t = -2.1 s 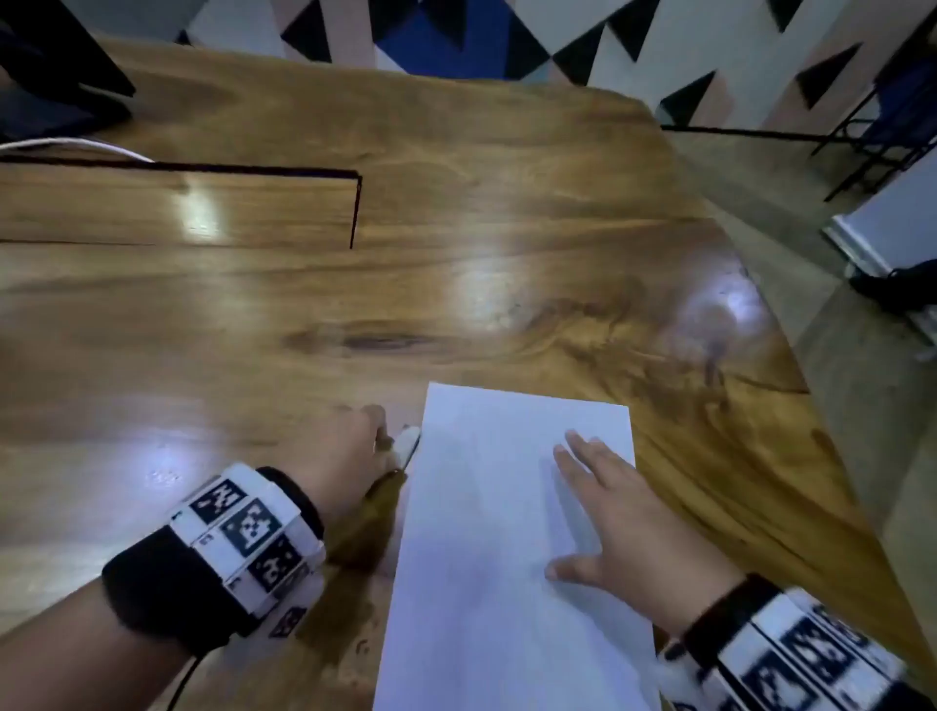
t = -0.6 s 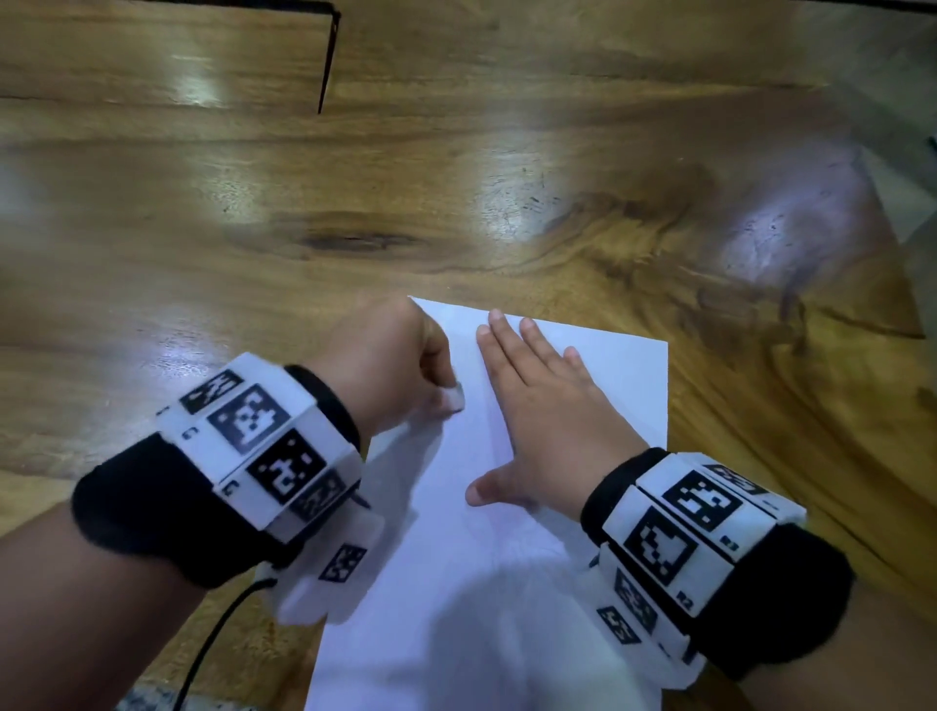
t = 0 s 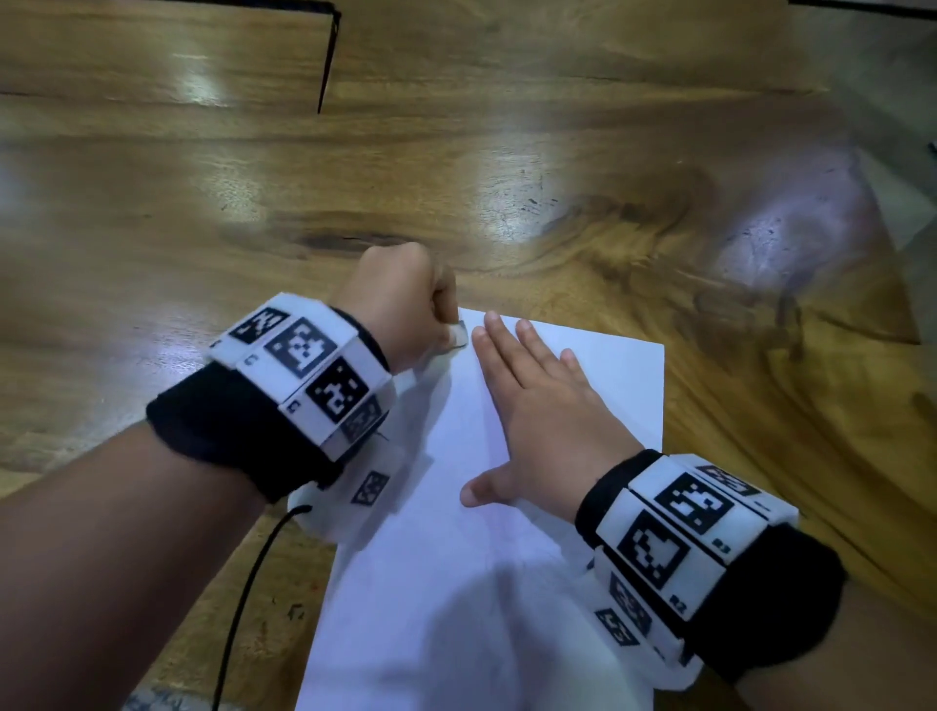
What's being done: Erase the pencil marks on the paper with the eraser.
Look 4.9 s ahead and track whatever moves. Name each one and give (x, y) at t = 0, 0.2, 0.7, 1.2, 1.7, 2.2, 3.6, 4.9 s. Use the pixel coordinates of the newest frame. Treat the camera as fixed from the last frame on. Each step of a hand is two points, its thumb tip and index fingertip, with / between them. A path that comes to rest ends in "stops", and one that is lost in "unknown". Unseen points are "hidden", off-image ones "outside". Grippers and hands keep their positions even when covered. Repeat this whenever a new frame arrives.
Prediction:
small white eraser: (457, 336) (451, 410) (440, 335) (429, 356) (417, 418) (430, 425) (424, 347) (439, 375)
left hand: (466, 336)/(459, 328) (463, 407)/(452, 404) (453, 342)/(443, 334) (436, 361)/(422, 360) (428, 422)/(416, 418) (443, 427)/(428, 423) (430, 355)/(425, 338) (444, 386)/(439, 378)

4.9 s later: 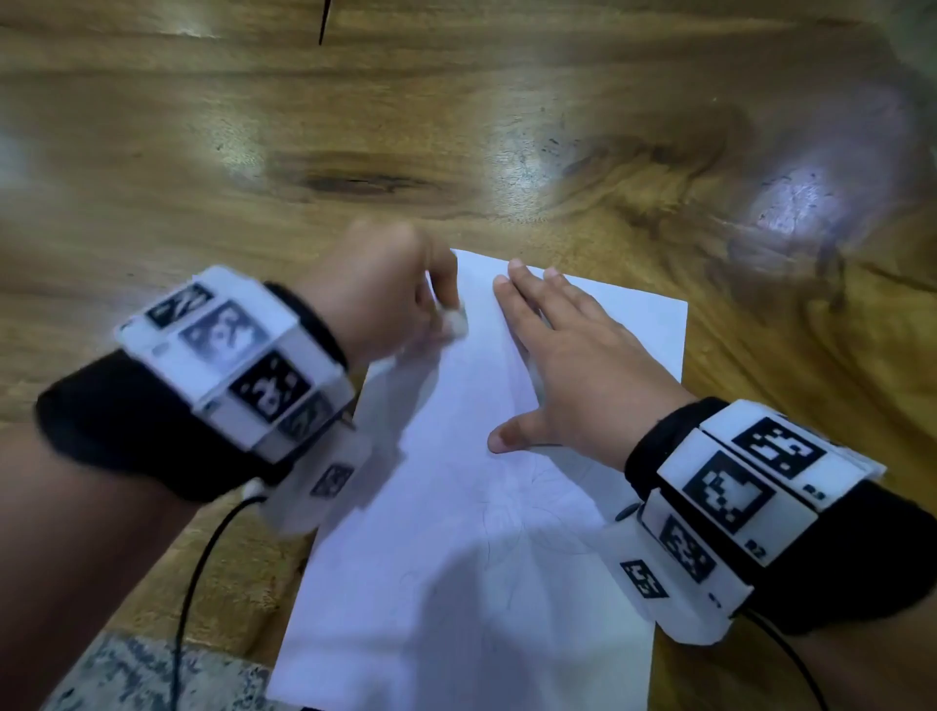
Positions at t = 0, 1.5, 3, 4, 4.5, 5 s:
small white eraser: (454, 323) (428, 323) (448, 430) (449, 457) (460, 417) (480, 377)
left hand: (459, 336)/(454, 326) (440, 333)/(425, 324) (458, 429)/(434, 431) (446, 453)/(438, 458) (473, 419)/(459, 404) (493, 382)/(484, 367)
right hand: (474, 448)/(493, 265) (467, 458)/(469, 274) (467, 457)/(472, 275) (466, 458)/(474, 276) (513, 456)/(534, 273) (513, 455)/(535, 269)

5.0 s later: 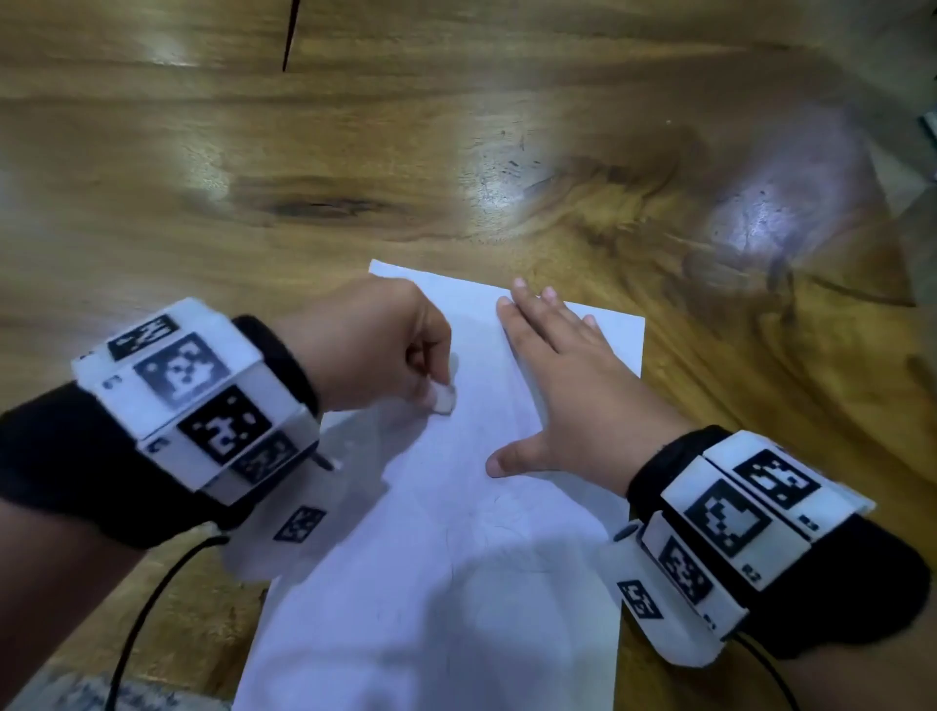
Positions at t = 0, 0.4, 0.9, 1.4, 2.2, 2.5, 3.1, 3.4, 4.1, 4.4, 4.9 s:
small white eraser: (441, 397) (438, 434) (464, 402) (484, 328) (469, 413) (467, 411) (501, 335) (468, 429) (472, 380) (483, 363) (464, 367)
left hand: (454, 402)/(443, 388) (439, 435)/(430, 426) (477, 404)/(466, 395) (492, 327)/(487, 317) (482, 403)/(466, 403) (476, 409)/(462, 401) (511, 343)/(506, 329) (475, 427)/(465, 416) (488, 374)/(470, 373) (492, 361)/(485, 353) (481, 361)/(460, 359)
right hand: (476, 473)/(495, 289) (475, 472)/(497, 289) (475, 470)/(497, 288) (474, 468)/(498, 287) (478, 469)/(505, 288) (495, 471)/(539, 296) stops

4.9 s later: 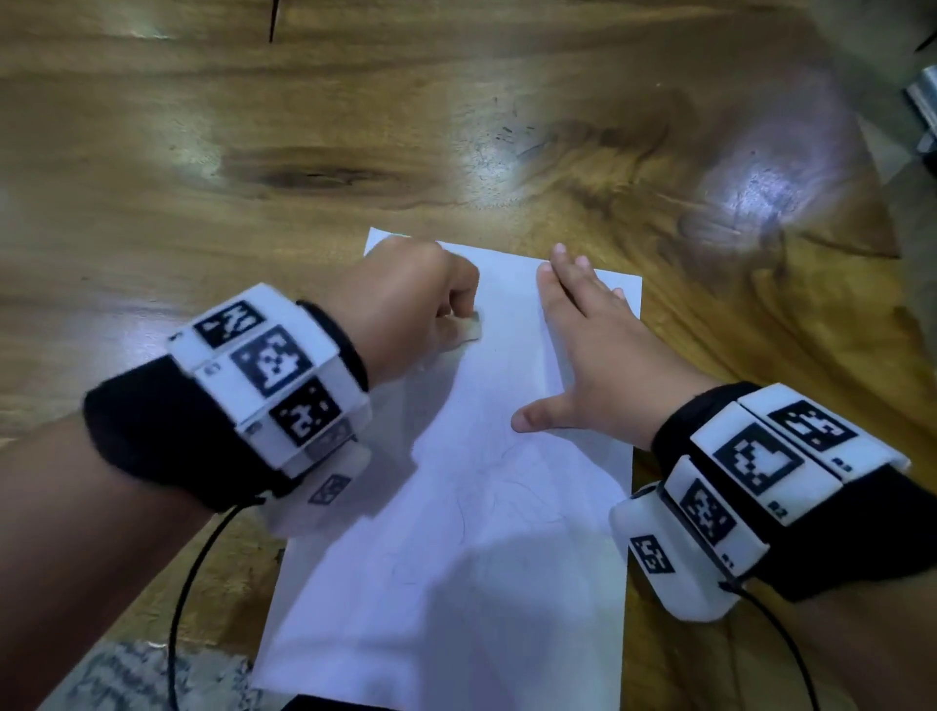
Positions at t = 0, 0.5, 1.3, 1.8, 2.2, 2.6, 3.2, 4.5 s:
small white eraser: (467, 328) (451, 336) (407, 460) (428, 389) (403, 456) (453, 450) (473, 413) (533, 302)
left hand: (483, 322)/(463, 321) (453, 334)/(451, 319) (420, 455)/(401, 443) (442, 393)/(427, 386) (422, 467)/(402, 448) (473, 457)/(435, 461) (483, 407)/(474, 400) (538, 305)/(533, 292)
right hand: (502, 427)/(540, 259) (501, 425)/(493, 271) (501, 422)/(496, 269) (501, 422)/(496, 269) (500, 422)/(496, 270) (502, 421)/(497, 269) (500, 424)/(494, 268) (512, 427)/(561, 260)

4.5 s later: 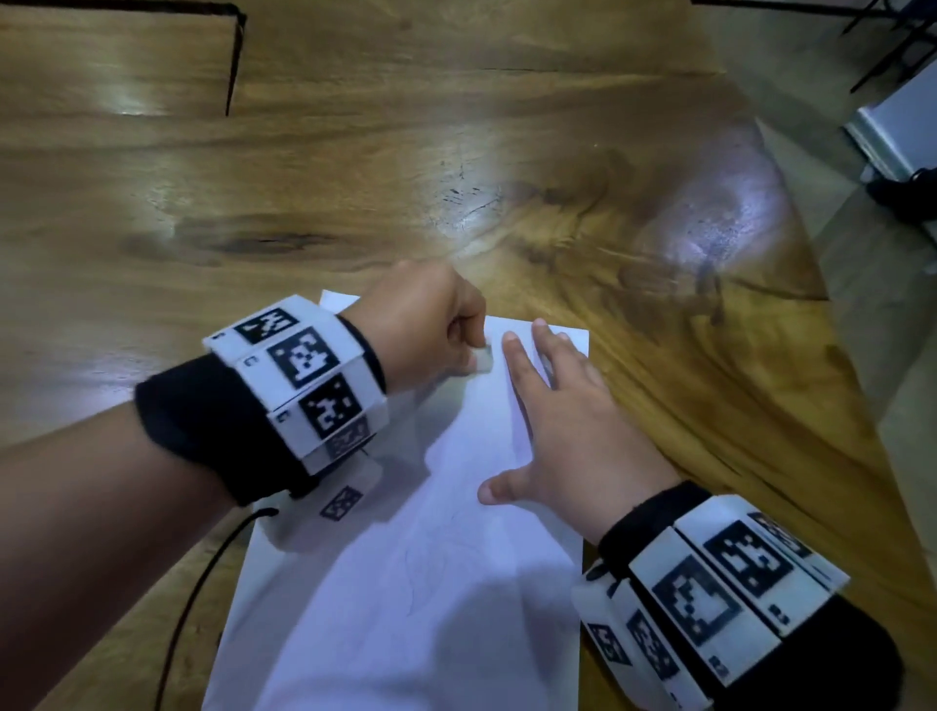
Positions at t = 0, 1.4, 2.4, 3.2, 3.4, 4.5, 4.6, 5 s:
small white eraser: (480, 359) (459, 423) (446, 408) (473, 399) (469, 410) (487, 448) (497, 412) (488, 459)
left hand: (486, 362)/(480, 349) (474, 424)/(463, 407) (456, 417)/(445, 407) (481, 398)/(471, 398) (482, 411)/(468, 401) (489, 446)/(481, 436) (494, 403)/(497, 393) (498, 452)/(486, 443)
right hand: (464, 486)/(507, 317) (464, 489)/(501, 319) (466, 491)/(484, 322) (465, 491)/(483, 323) (465, 494)/(483, 323) (493, 498)/(546, 323) stops

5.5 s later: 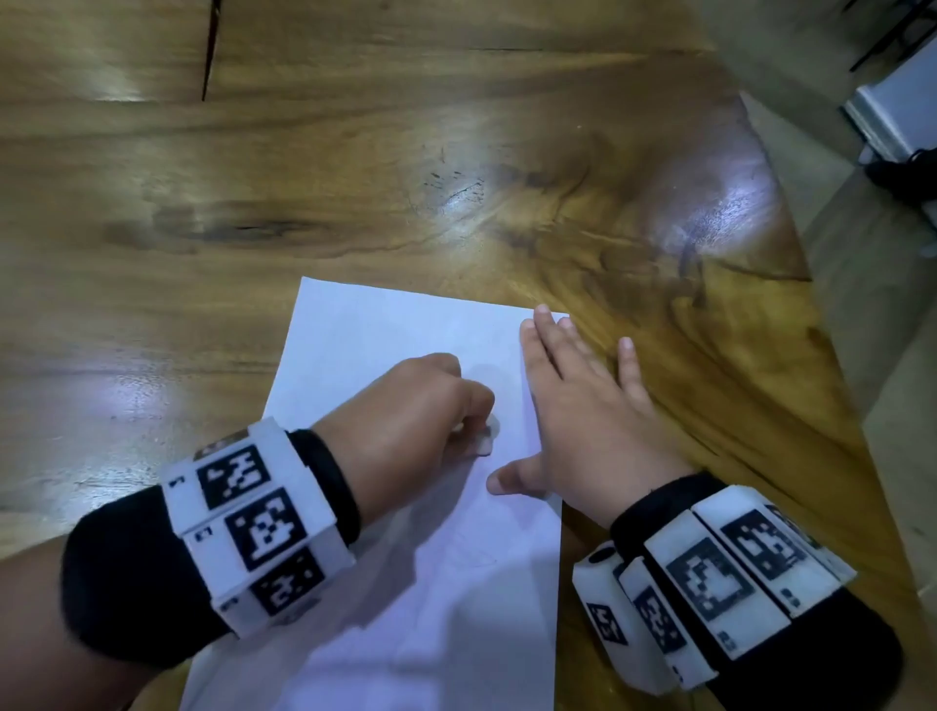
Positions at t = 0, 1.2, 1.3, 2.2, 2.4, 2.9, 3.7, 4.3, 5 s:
small white eraser: (482, 443) (517, 413) (512, 421) (517, 375) (534, 338) (535, 371) (509, 385) (479, 484) (417, 491)
left hand: (494, 437)/(473, 443) (523, 401)/(514, 401) (519, 413)/(511, 408) (523, 374)/(523, 360) (542, 331)/(537, 326) (542, 358)/(531, 360) (526, 377)/(515, 369) (483, 473)/(476, 473) (428, 485)/(402, 491)
right hand: (473, 480)/(523, 306) (490, 491)/(541, 308) (490, 491)/(541, 307) (506, 502)/(554, 309) (504, 501)/(555, 307) (503, 497)/(556, 309) (505, 500)/(556, 309) (500, 487)/(497, 332) (468, 534)/(478, 349)

